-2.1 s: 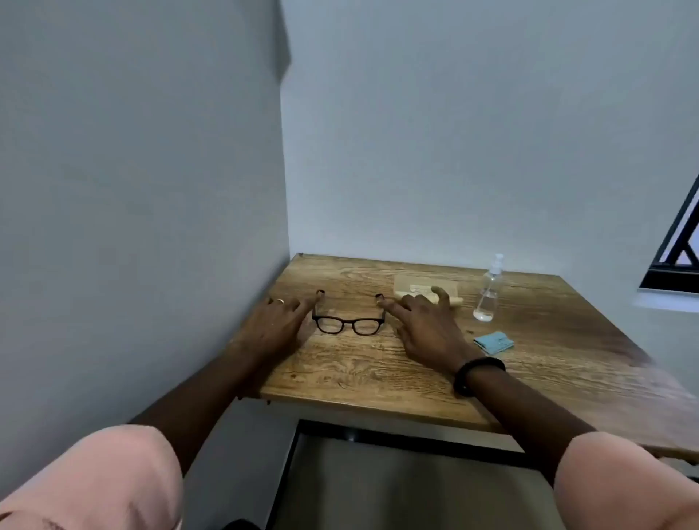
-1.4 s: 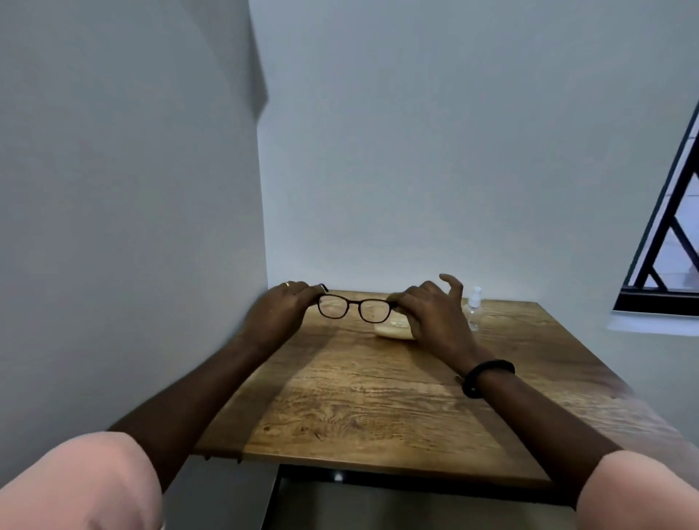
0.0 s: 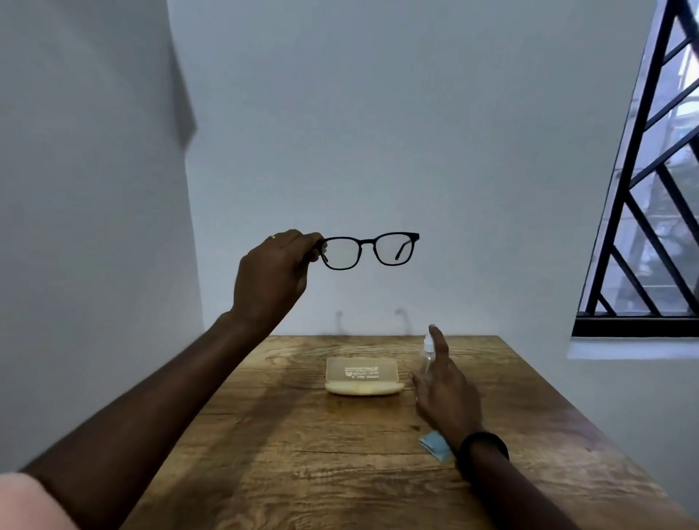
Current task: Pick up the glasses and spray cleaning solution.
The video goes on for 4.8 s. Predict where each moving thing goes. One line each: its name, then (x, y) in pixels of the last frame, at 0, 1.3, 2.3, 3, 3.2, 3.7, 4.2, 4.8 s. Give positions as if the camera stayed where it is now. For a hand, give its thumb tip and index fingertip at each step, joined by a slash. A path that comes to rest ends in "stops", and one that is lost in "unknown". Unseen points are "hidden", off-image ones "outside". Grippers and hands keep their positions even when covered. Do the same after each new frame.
black-framed eyeglasses: (367, 244) (355, 251) (375, 256) (382, 256) (389, 280) (388, 293) (389, 268) (363, 252)
clear spray bottle: (427, 363) (331, 317) (452, 351) (458, 355) (454, 341) (413, 311) (439, 328) (425, 345)
left hand: (304, 250)/(318, 242) (283, 256)/(300, 249) (288, 262)/(309, 250) (292, 255)/(312, 249) (309, 273)/(319, 270) (322, 287)/(333, 279) (366, 311)/(375, 304) (311, 265)/(316, 260)
right hand: (413, 373)/(439, 324) (333, 314)/(333, 251) (419, 326)/(434, 257) (418, 332)/(446, 251) (426, 321)/(442, 252) (401, 287)/(391, 260) (387, 279)/(416, 254) (402, 308)/(432, 270)

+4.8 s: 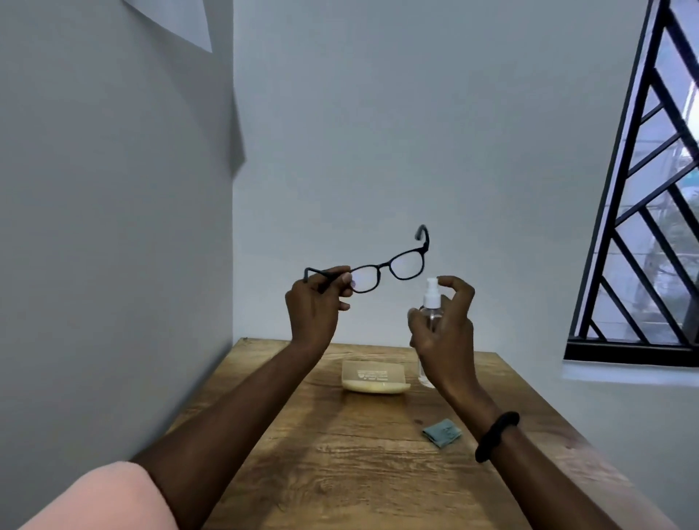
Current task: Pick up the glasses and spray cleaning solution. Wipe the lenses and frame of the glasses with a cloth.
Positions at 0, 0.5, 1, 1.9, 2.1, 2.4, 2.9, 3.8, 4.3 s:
black-framed eyeglasses: (383, 267) (387, 268) (390, 269) (387, 282) (388, 283) (390, 283) (375, 284) (369, 332) (366, 339)
clear spray bottle: (430, 330) (389, 335) (386, 323) (416, 332) (424, 334) (425, 334) (436, 350) (448, 379) (444, 382)
left hand: (343, 275)/(347, 271) (339, 272)/(349, 261) (345, 273)/(351, 261) (339, 282)/(346, 268) (339, 283)/(347, 269) (343, 282)/(349, 268) (330, 286)/(336, 272) (337, 332)/(338, 322) (337, 338)/(335, 330)
right hand: (413, 310)/(437, 282) (360, 333)/(382, 289) (368, 321)/(378, 279) (399, 326)/(414, 290) (405, 327)/(421, 292) (407, 326)/(421, 291) (422, 339)/(439, 304) (433, 368)/(450, 352) (447, 414)/(442, 412)

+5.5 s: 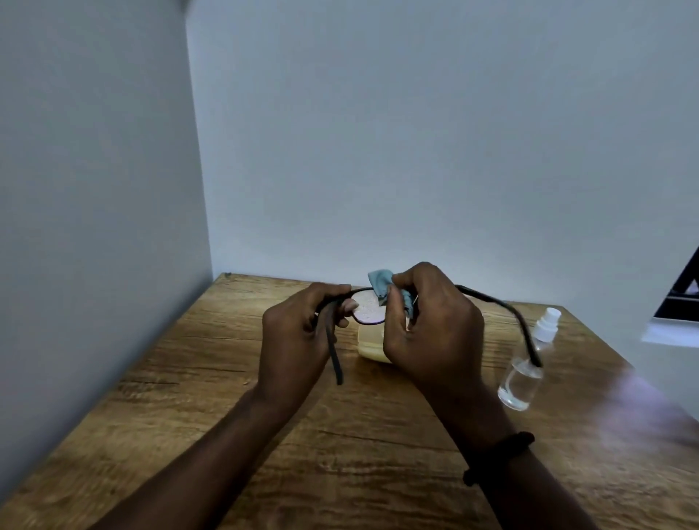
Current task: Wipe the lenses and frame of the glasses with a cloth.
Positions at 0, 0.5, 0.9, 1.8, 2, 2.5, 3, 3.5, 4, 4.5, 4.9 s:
black-framed eyeglasses: (374, 306) (369, 312) (420, 293) (439, 295) (433, 296) (443, 303) (402, 295) (380, 283) (374, 286) (381, 289) (374, 288)
blue cleaning cloth: (386, 286) (381, 296) (360, 301) (382, 311) (379, 312) (393, 316) (377, 325) (427, 285) (398, 306) (419, 294) (398, 303)
left hand: (346, 296)/(344, 288) (346, 305)/(355, 296) (338, 299)/(349, 299) (345, 308)/(356, 301) (344, 307)/(357, 302) (339, 308)/(355, 301) (332, 302)/(347, 295) (320, 291)/(327, 282) (310, 286)/(325, 280) (318, 287)/(330, 282) (315, 285)/(326, 282)
right hand: (399, 288)/(401, 288) (388, 301)/(387, 292) (371, 311)/(359, 303) (389, 311)/(390, 306) (380, 311)/(377, 303) (393, 314)/(396, 317) (369, 321)/(370, 312) (434, 286)/(435, 288) (397, 308)/(401, 307) (418, 299)/(427, 296) (398, 308)/(401, 309)

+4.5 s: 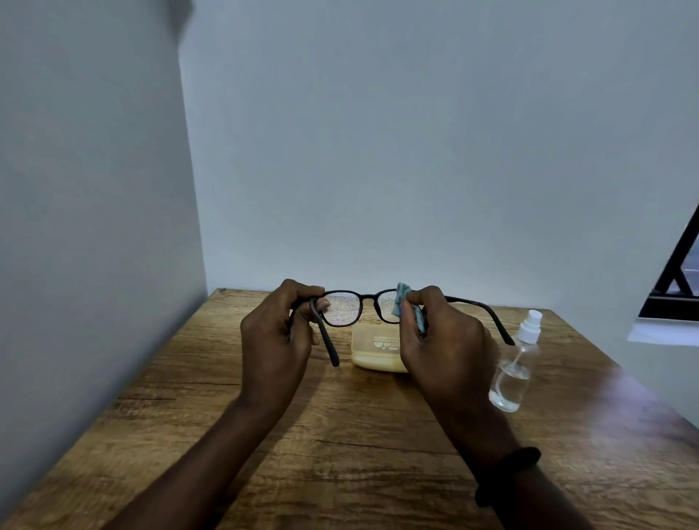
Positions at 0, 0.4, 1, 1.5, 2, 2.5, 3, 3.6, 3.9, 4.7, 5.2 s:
black-framed eyeglasses: (368, 297) (362, 296) (370, 301) (363, 315) (399, 293) (379, 282) (358, 277) (337, 278) (355, 287) (374, 289) (350, 327)
blue cleaning cloth: (404, 301) (385, 310) (389, 307) (379, 302) (355, 315) (374, 318) (408, 288) (469, 263) (386, 293) (378, 301) (388, 317)
left hand: (308, 298)/(320, 293) (305, 296)/(315, 292) (312, 303)/(323, 300) (334, 315)/(342, 309) (338, 317)/(340, 317) (354, 322)/(350, 327) (343, 311)/(338, 310) (327, 301)/(320, 302) (348, 314)/(337, 315) (362, 323)/(350, 309) (305, 292)/(319, 296)
right hand: (405, 306)/(413, 303) (386, 315)/(389, 316) (388, 314)/(393, 312) (390, 298)/(382, 284) (354, 332)/(348, 309) (362, 317)/(361, 304) (397, 292)/(393, 294) (455, 269)/(451, 269) (377, 308)/(374, 292) (375, 307)/(368, 313) (387, 323)/(376, 329)

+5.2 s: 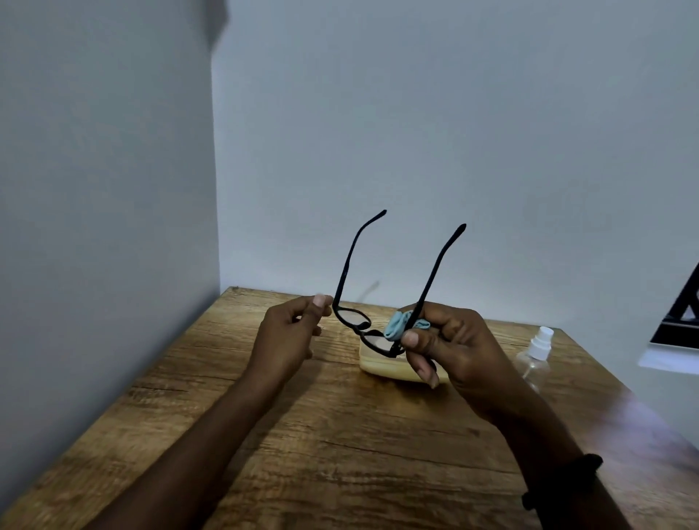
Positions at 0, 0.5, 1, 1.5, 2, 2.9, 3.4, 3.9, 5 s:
black-framed eyeglasses: (364, 331) (360, 324) (355, 291) (368, 298) (379, 294) (366, 302) (369, 309) (376, 295) (366, 310)
blue cleaning cloth: (402, 325) (413, 316) (439, 295) (389, 296) (366, 310) (426, 290) (469, 275) (375, 313) (397, 303)
left hand: (319, 295)/(332, 300) (322, 294)/(323, 295) (310, 287)/(305, 294) (354, 315)/(349, 313) (359, 320)/(347, 320) (351, 322)/(345, 313) (350, 316)/(342, 312) (362, 325)/(350, 318) (342, 303)/(331, 311)
right hand: (401, 330)/(389, 335) (412, 321)/(399, 321) (435, 299)/(430, 291) (397, 314)/(382, 296) (382, 321)/(363, 316) (419, 297)/(413, 294) (454, 288)/(447, 272) (372, 329)/(366, 314) (403, 316)/(395, 289)

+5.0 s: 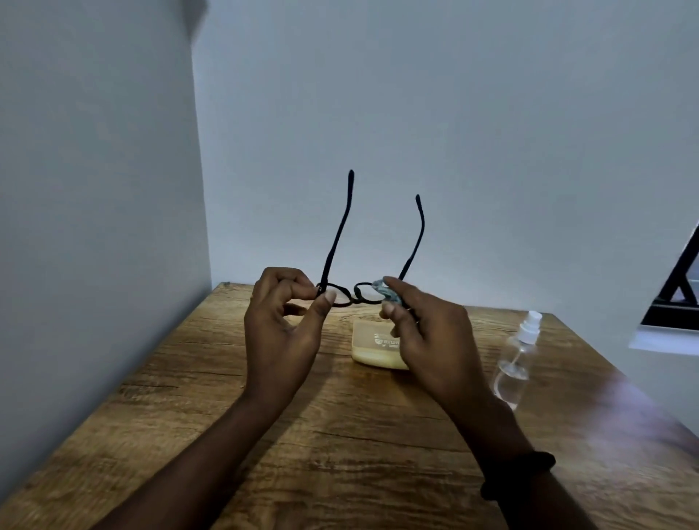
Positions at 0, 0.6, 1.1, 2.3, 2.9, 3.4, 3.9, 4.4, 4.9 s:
black-framed eyeglasses: (355, 298) (357, 314) (386, 307) (381, 272) (385, 277) (389, 281) (383, 281) (384, 284) (390, 281)
blue cleaning cloth: (386, 291) (367, 313) (396, 304) (378, 291) (348, 315) (371, 294) (357, 324) (363, 299) (377, 298)
left hand: (331, 292)/(320, 300) (331, 297)/(328, 309) (324, 299)/(343, 277) (320, 288)/(322, 275) (324, 291)/(328, 279) (331, 293)/(336, 283) (323, 292)/(329, 279) stops
right hand: (392, 303)/(383, 277) (370, 325)/(365, 308) (418, 325)/(400, 302) (398, 302)/(387, 269) (362, 322)/(352, 305) (386, 307)/(378, 280) (376, 322)/(355, 308) (382, 314)/(367, 280) (394, 310)/(385, 275)

